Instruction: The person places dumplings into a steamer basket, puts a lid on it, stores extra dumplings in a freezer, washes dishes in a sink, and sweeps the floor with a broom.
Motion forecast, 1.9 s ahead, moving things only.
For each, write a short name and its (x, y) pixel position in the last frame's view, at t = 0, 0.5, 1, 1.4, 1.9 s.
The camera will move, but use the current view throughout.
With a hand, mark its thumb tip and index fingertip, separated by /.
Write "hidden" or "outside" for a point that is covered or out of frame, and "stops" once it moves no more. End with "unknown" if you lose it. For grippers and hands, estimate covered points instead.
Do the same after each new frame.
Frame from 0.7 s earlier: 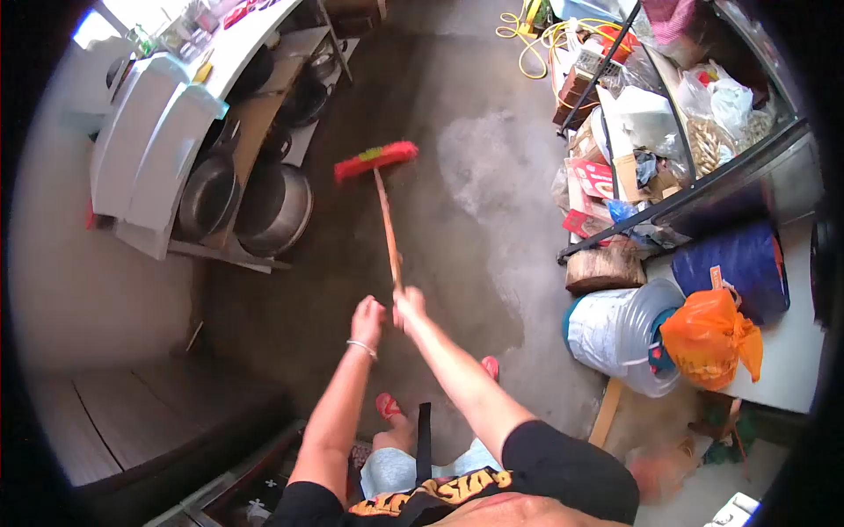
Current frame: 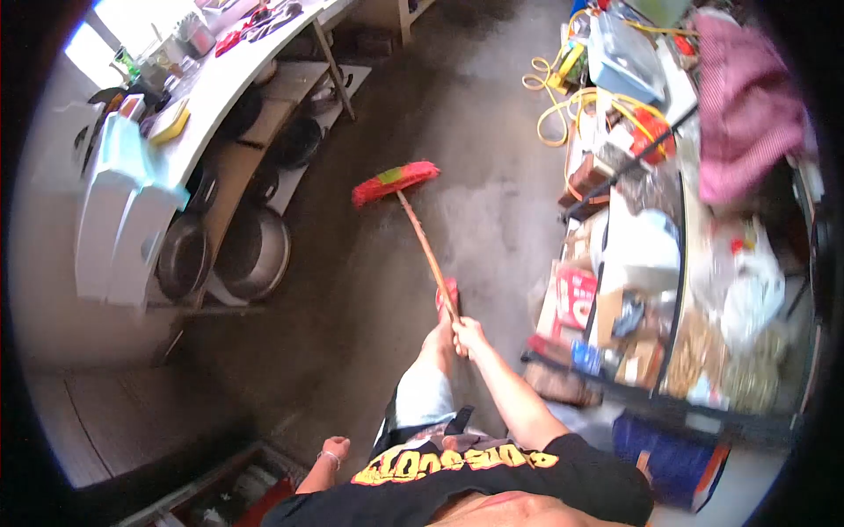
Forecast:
red broom with wooden handle: (413, 217) (490, 144) (461, 67) (420, 67) (461, 74)
left hand: (347, 439)/(347, 441) (367, 312)/(366, 318) (455, 186)/(452, 192) (494, 170)/(482, 171) (479, 154)/(464, 155)
right hand: (453, 320)/(449, 321) (596, 250)/(593, 254) (553, 83)/(561, 91) (467, 75)/(474, 81) (565, 90)/(572, 95)

